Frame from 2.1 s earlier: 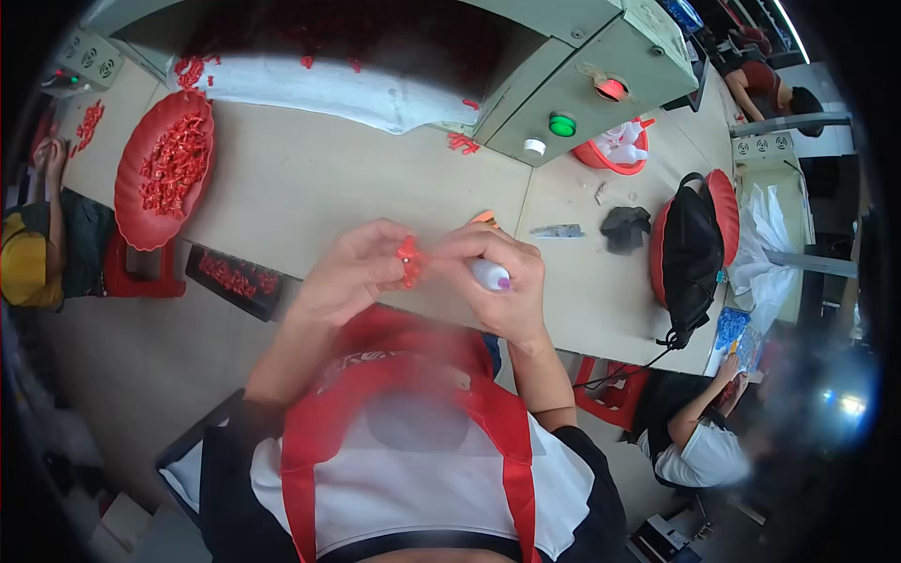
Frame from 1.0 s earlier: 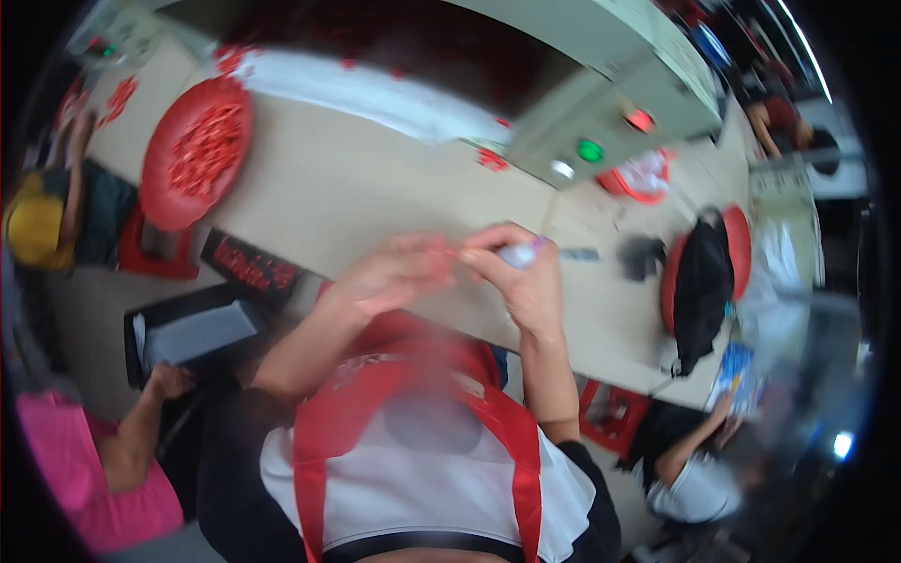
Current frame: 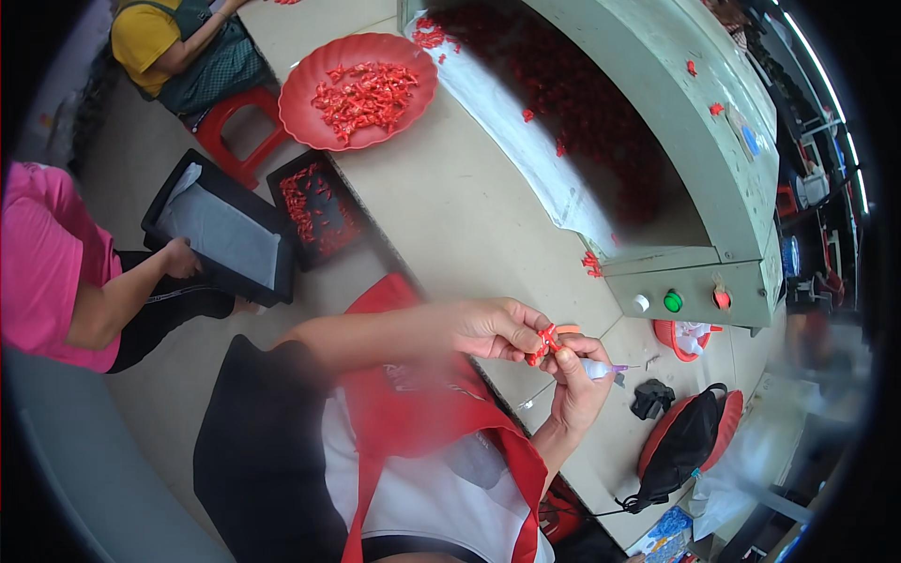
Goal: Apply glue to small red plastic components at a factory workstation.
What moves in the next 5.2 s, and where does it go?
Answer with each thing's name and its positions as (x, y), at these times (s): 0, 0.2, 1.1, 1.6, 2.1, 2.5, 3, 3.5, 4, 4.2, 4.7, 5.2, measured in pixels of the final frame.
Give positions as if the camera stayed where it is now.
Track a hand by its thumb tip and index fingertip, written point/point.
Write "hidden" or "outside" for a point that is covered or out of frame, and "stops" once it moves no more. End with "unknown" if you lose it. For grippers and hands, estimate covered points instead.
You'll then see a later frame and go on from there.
white glue bottle with purple nozzle: (595, 369) (594, 367) (592, 362) (594, 354) (596, 362) (605, 366) (581, 393) (569, 405) (566, 406) (565, 406) (573, 405) (568, 400)
red plastic toy figure: (546, 343) (544, 342) (548, 341) (551, 345) (552, 352) (560, 320) (545, 301) (537, 303) (536, 302) stops
left hand: (537, 348)/(548, 343) (537, 347)/(552, 343) (544, 345)/(557, 343) (545, 347)/(557, 344) (549, 354)/(561, 355) (552, 324)/(567, 318) (537, 321)/(549, 293) (527, 327)/(541, 292) (525, 325)/(541, 292) (526, 326)/(542, 294) (523, 328)/(541, 296) (519, 323)/(537, 290)
right hand: (559, 353)/(566, 345) (559, 350)/(566, 345) (562, 345)/(571, 346) (562, 346)/(569, 339) (564, 348)/(569, 346) (587, 348)/(601, 330) (561, 388)/(598, 372) (554, 390)/(585, 376) (552, 393)/(583, 375) (551, 393)/(580, 374) (554, 384)/(587, 373) (550, 380)/(580, 369)

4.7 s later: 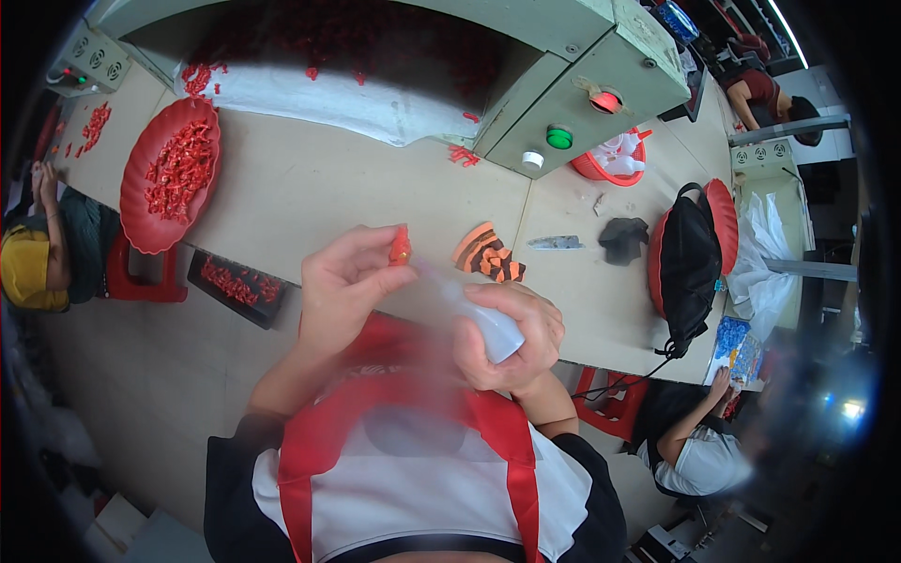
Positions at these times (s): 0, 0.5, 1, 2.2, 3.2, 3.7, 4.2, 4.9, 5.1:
white glue bottle with purple nozzle: (490, 328) (482, 324) (355, 145) hidden (387, 191) (412, 205) (457, 233) (451, 277) (454, 273)
red plastic toy figure: (400, 245) (394, 244) (305, 217) (295, 218) (310, 240) (339, 246) (360, 237) (377, 251) (382, 251)
small red plastic limb: hidden hidden hidden hidden hidden hidden (400, 230) (392, 257) (398, 255)
left hand: (404, 274)/(400, 232) (399, 272)/(394, 229) (313, 236)/(304, 209) (301, 233)/(298, 215) (312, 258)/(307, 229) (344, 269)/(337, 234) (364, 261)/(359, 226) (379, 266)/(378, 232) (386, 266)/(385, 232)
right hand: (459, 315)/(477, 288) (453, 313)/(469, 286) (333, 165)/(334, 147) (260, 47)/(258, 28) (373, 196)/(380, 185) (393, 207)/(398, 194) (410, 236)/(407, 228) (410, 266)/(414, 256) (416, 261)/(422, 253)

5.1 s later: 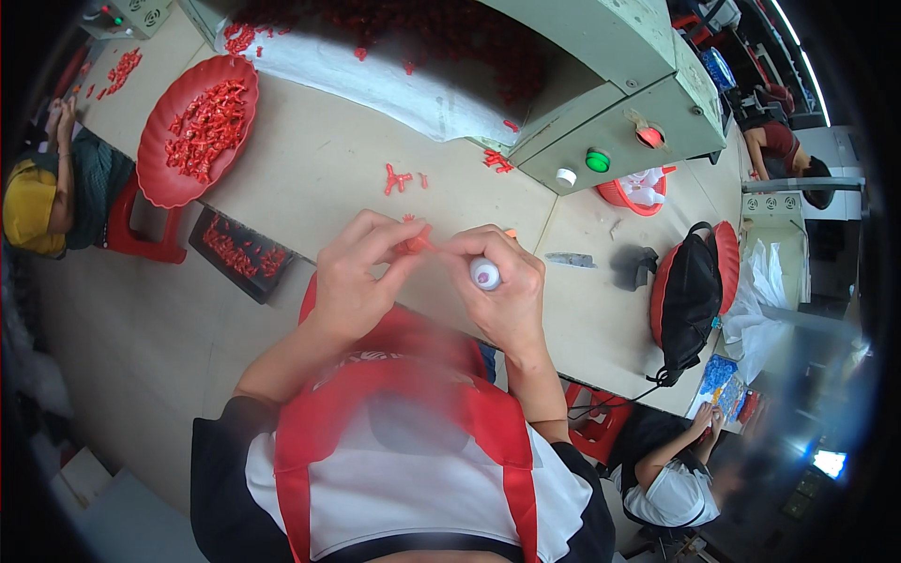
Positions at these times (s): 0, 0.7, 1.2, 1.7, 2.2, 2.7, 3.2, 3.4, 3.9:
white glue bottle with purple nozzle: (484, 273) (495, 252) (488, 259) (490, 280) (475, 283) (500, 274) (493, 299) (483, 310) (496, 322)
orange and brown striped cloth: (510, 234) (510, 234) (510, 234) (510, 234) (510, 234) (496, 250) (449, 262) (449, 274) (456, 292)
left hand: (416, 257)/(422, 223) (418, 273)/(427, 236) (416, 271)/(428, 246) (397, 231)/(427, 233) (384, 220)/(431, 233) (400, 227)/(434, 235) (421, 246)/(461, 248) (444, 279)/(461, 271) (437, 303)/(450, 300)
right hand: (449, 256)/(456, 249) (446, 269)/(458, 257) (436, 276)/(454, 262) (435, 284)/(461, 255) (423, 296)/(449, 234) (496, 270)/(505, 265) (459, 286)/(461, 259) (461, 298)/(455, 275) (481, 308)/(474, 290)

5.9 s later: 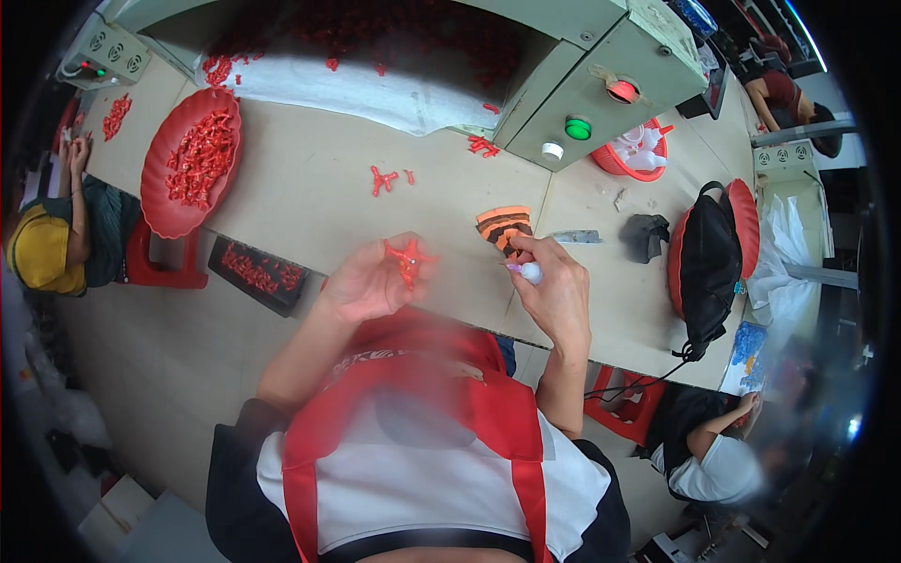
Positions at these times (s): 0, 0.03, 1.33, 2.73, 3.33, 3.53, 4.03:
red plastic toy figure: (408, 262) (409, 262) (231, 171) hidden hidden hidden hidden
red plastic toy figure: hidden hidden hidden hidden (462, 241) (462, 249) (429, 230)
left hand: (374, 239)/(420, 246) (373, 239)/(420, 246) (248, 170)/(226, 158) (388, 71)/(377, 74) (446, 248)/(450, 230) (455, 259)/(465, 236) (415, 230)/(435, 203)
right hand: (519, 268)/(523, 245) (519, 268)/(523, 245) (520, 268)/(522, 245) (515, 282)/(520, 260) (476, 251)/(485, 231) (481, 252)/(490, 229) (523, 279)/(549, 244)

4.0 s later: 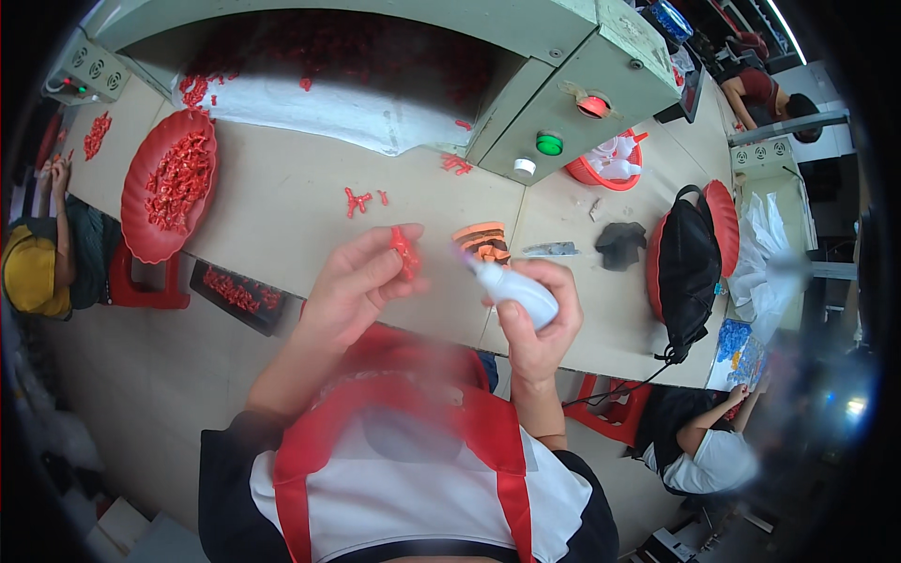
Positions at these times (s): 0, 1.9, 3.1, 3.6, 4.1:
white glue bottle with purple nozzle: (518, 294) (491, 346) (455, 181) (468, 184) (483, 277)
red plastic toy figure: (404, 253) (407, 267) (366, 248) (374, 238) (401, 255)
left hand: (391, 254)/(410, 225) (392, 266)/(409, 239) (353, 247)/(359, 224) (360, 239)/(371, 215) (389, 261)/(397, 233)
right hand: (498, 299)/(524, 262) (468, 339)/(481, 311) (461, 186)/(455, 165) (452, 181)/(455, 168) (428, 274)/(429, 262)

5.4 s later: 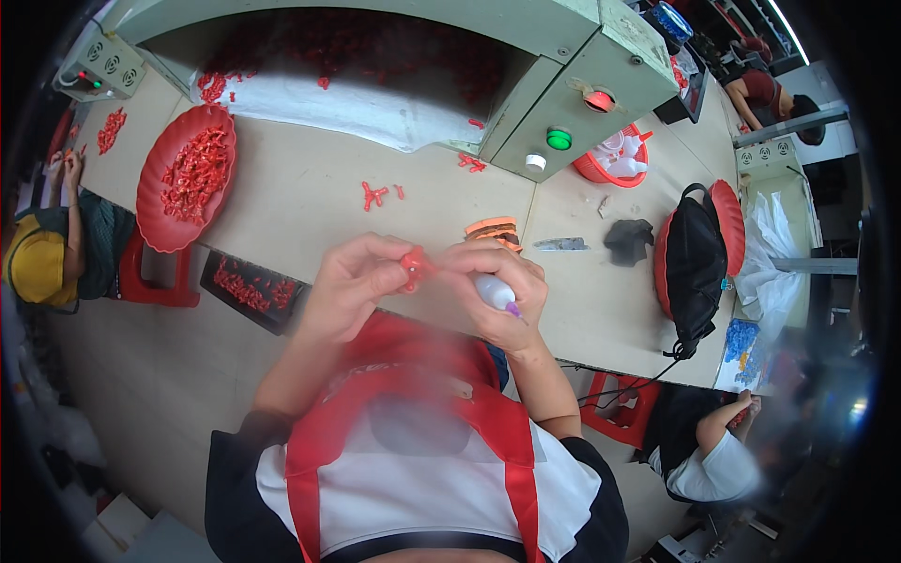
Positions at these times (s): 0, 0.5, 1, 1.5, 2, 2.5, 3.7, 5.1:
white glue bottle with purple nozzle: (494, 291) (494, 272) (489, 260) (483, 252) (485, 250) (502, 283) (486, 315) (463, 260)
red plastic toy figure: (412, 267) (410, 271) (405, 267) (404, 261) (406, 262) (398, 233) (400, 238) (359, 222)
left hand: (401, 270)/(405, 256) (395, 268)/(411, 258) (384, 265)/(414, 253) (380, 262)/(425, 250) (388, 264)/(424, 248) (404, 258)/(400, 221) (403, 260)/(403, 228) (362, 244)/(356, 211)
right hand: (446, 272)/(452, 263) (442, 270)/(446, 257) (435, 265)/(442, 251) (434, 261)/(443, 245) (434, 260)/(446, 238) (483, 289)/(506, 253) (458, 308)/(472, 280) (442, 259)/(443, 237)

